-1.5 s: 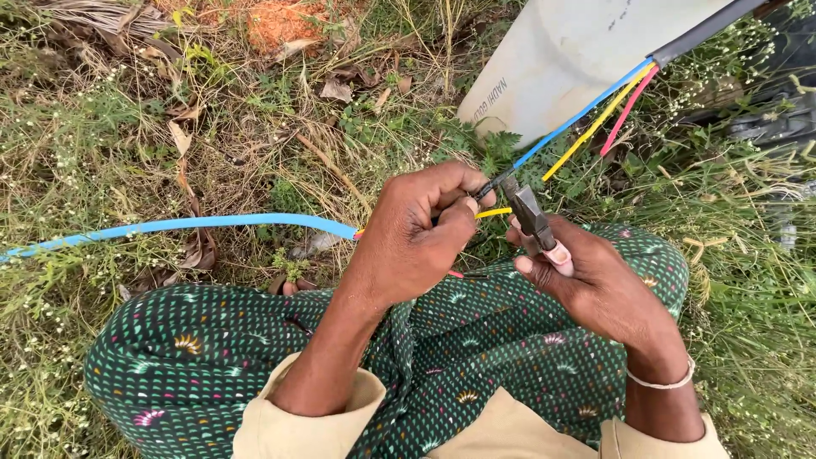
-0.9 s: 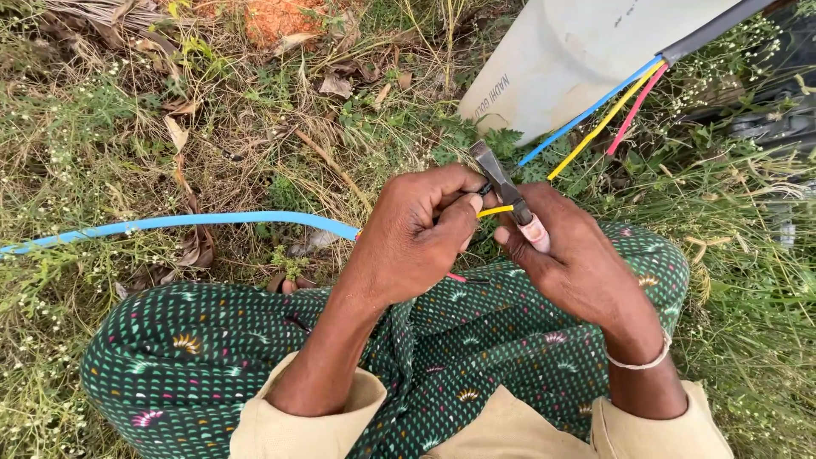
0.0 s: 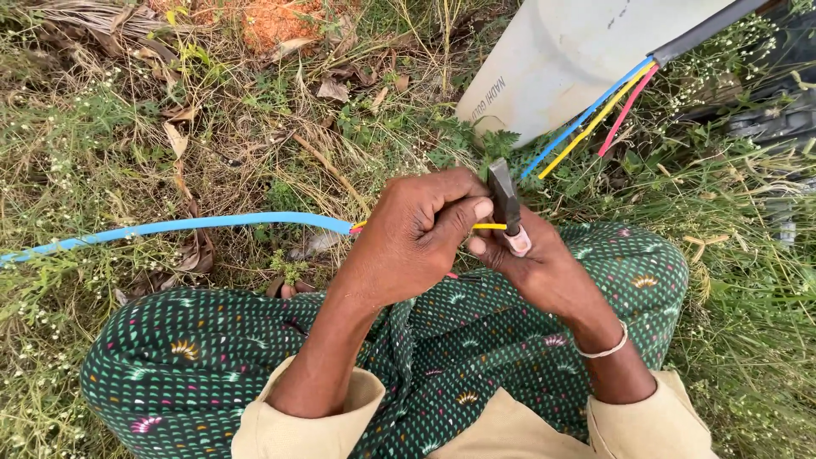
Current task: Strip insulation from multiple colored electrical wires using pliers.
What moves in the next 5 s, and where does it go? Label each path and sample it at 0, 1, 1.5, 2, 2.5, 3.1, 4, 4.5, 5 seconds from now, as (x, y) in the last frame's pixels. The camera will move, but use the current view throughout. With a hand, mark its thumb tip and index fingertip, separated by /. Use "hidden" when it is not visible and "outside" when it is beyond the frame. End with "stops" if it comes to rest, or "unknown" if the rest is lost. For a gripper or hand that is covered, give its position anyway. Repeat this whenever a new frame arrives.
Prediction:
pliers with pink handles: (511, 223) (544, 240) (568, 277) (607, 221) (606, 223) (595, 220) (613, 188) (604, 185) (628, 195)
light blue three-core cable: (245, 219) (248, 209) (278, 222) stops
black three-core cable: (655, 59) (679, 23) (687, 19) (680, 15) (671, 29) (668, 63) (647, 82) (651, 74) (672, 84)
left hand: (483, 204)/(488, 214) (475, 171)/(496, 134) (542, 133)/(588, 97) (553, 115)/(607, 68) (568, 112)/(662, 50) (621, 114)/(657, 93) (619, 137)/(681, 91) (630, 125)/(667, 95) (658, 131)/(665, 113)
right hand: (472, 239)/(482, 216) (513, 270)/(510, 227) (544, 315)/(524, 266) (564, 258)/(566, 211) (562, 249)/(561, 233) (547, 242)/(572, 196) (570, 208)/(584, 191) (567, 215)/(558, 203) (682, 158)/(617, 147)

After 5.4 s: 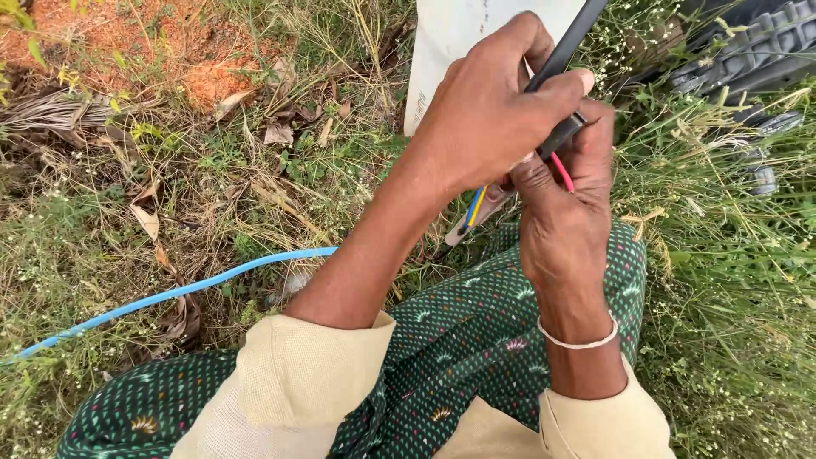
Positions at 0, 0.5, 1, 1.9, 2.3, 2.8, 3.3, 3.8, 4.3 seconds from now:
pliers with pink handles: (520, 172) (572, 147) (536, 218) (580, 157) (609, 123) (624, 140) (540, 183) (573, 167) (570, 169)
black three-core cable: (538, 82) (561, 58) (469, 51) (521, 74) (520, 84) (550, 46) (542, 10) (543, 20) (544, 22)
left hand: (573, 80)/(538, 75) (560, 68)/(557, 37) (443, 108)/(436, 101) (462, 143)/(513, 60) (493, 154)/(548, 88) (523, 135)/(538, 126) (541, 105)/(552, 95) (538, 111)/(545, 106) (549, 107)/(554, 107)
right hand: (527, 140)/(551, 117) (555, 123)/(553, 148) (602, 128)/(593, 175) (510, 193)/(524, 136) (529, 153)/(546, 131) (567, 173)/(568, 148) (487, 223)/(489, 177) (519, 208)/(531, 165) (523, 213)/(518, 175)

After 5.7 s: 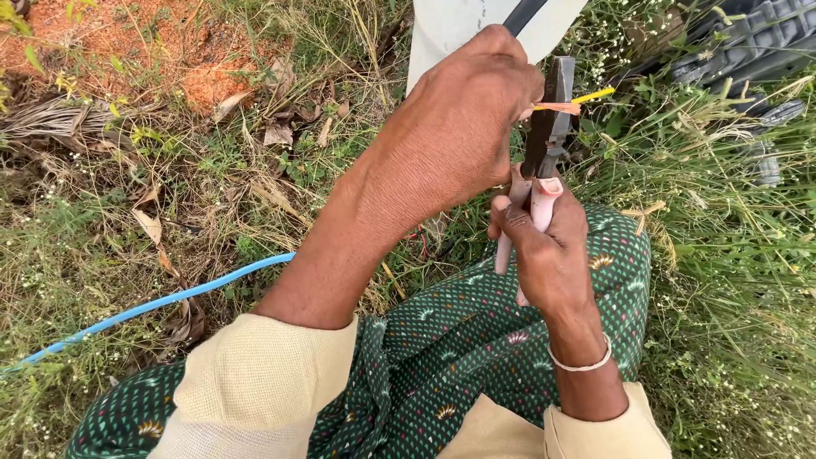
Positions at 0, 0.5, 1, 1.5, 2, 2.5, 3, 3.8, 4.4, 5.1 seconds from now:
pliers with pink handles: (537, 176) (534, 182) (497, 193) (529, 153) (542, 237) (500, 189) (482, 204) (557, 182) (563, 187) (589, 195)
light blue three-core cable: (219, 280) (219, 280) (219, 280) (219, 280) (219, 280) (219, 280) (208, 290) stops
black three-core cable: (510, 28) (507, 32) (478, 75) (528, 40) (495, 72) (503, 96) (501, 54) (500, 66) (534, 87) (534, 80)
left hand: (508, 134)/(519, 111) (519, 145)/(519, 119) (510, 77)/(498, 40) (526, 69)/(507, 60) (471, 110)/(465, 105) (423, 230)/(424, 225) (359, 256)/(357, 239) (408, 197)/(413, 169) (496, 252)/(494, 260) (518, 182)/(543, 148)
right hand: (498, 201)/(503, 185) (552, 171)/(512, 139) (557, 116)/(525, 118) (509, 143)/(513, 155) (610, 135)/(582, 175) (479, 186)/(464, 162) (466, 218)/(449, 203) (520, 199)/(510, 168) (511, 192)/(522, 169) (540, 202)/(551, 173)

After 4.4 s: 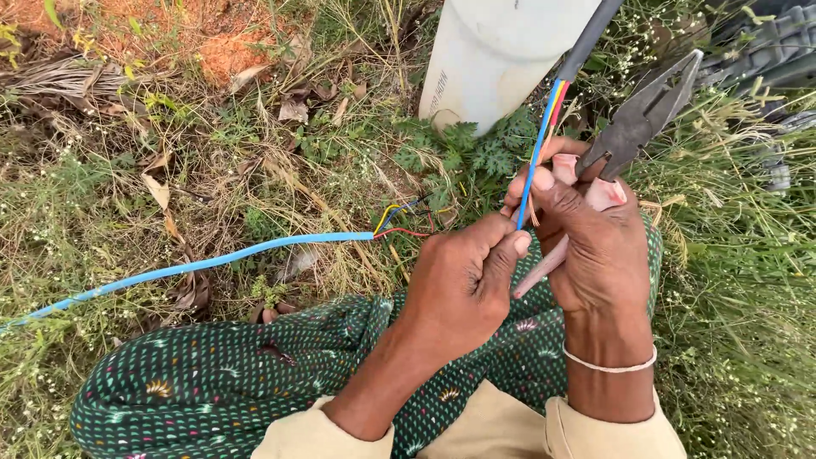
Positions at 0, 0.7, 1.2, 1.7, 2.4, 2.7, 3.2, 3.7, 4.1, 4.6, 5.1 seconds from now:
pliers with pink handles: (593, 176) (619, 186) (562, 187) (561, 193) (587, 184) (587, 183) (561, 184) (558, 176) (558, 171) (543, 183) (536, 186)
black three-core cable: (564, 79) (563, 72) (506, 33) (474, 52) (473, 67) (483, 74) (484, 69) (479, 69) (483, 68) (477, 62) (473, 56)
left hand: (520, 236)/(516, 244) (550, 167)/(578, 135) (549, 151)/(558, 118) (525, 125)/(550, 99) (537, 130)/(577, 94) (564, 141)/(548, 148) (559, 138)/(547, 151) (552, 115)/(545, 123) (551, 110)/(537, 132) (532, 128)/(533, 117) (522, 139)/(522, 126)
right hand: (541, 177)/(552, 156) (569, 190)/(581, 162) (546, 215)/(529, 165) (526, 252)/(548, 148) (537, 207)/(574, 145) (538, 206)/(568, 153) (518, 220)/(539, 154) (512, 190)/(531, 170) (516, 185)/(534, 144) (502, 211)/(513, 173) (500, 211)/(505, 162)

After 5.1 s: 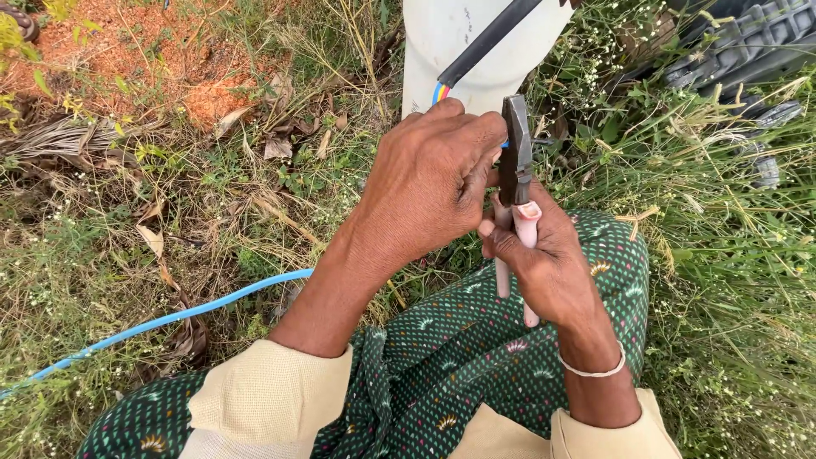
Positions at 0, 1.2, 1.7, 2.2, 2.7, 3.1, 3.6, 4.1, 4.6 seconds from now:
pliers with pink handles: (515, 203) (502, 207) (569, 189) (493, 243) (461, 266) (474, 247) (443, 235) (457, 209) (489, 205)
black three-core cable: (445, 83) (486, 76) (455, 95) (442, 101) (418, 88) (431, 88) (436, 107) (415, 89) (415, 89)
left hand: (492, 162)/(488, 150) (474, 83)/(463, 77) (415, 148)/(411, 142) (399, 183)/(391, 166) (418, 189)/(414, 140) (426, 180)/(445, 171) (412, 210)/(416, 217) (378, 276)/(379, 247) (343, 264)/(344, 248)
right hand: (483, 230)/(483, 182) (453, 202)/(477, 216) (550, 91)/(549, 99) unknown

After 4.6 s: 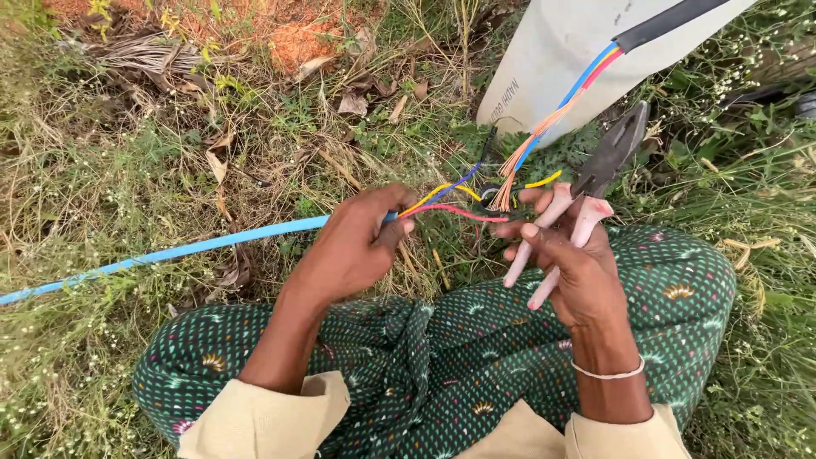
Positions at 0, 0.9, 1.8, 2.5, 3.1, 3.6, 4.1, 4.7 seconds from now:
pliers with pink handles: (580, 198) (667, 233) (589, 225) (573, 231) (605, 212) (624, 215) (603, 246) (631, 254)
light blue three-core cable: (283, 228) (287, 252) (267, 257) (282, 245) (295, 259) (293, 252) (302, 272) (275, 272)
left hand: (409, 226)/(412, 210) (468, 246)/(475, 236) (457, 205)/(472, 186) (448, 235)/(467, 210) (439, 241)/(488, 198) (469, 242)/(477, 235) (491, 232)/(472, 283) (441, 246)/(432, 244)
right hand: (527, 232)/(539, 203) (557, 207)/(594, 201) (550, 270)/(552, 218) (534, 266)/(543, 235) (563, 245)/(573, 206) (576, 239)/(603, 201) (569, 238)/(609, 207) (578, 235)/(622, 210)

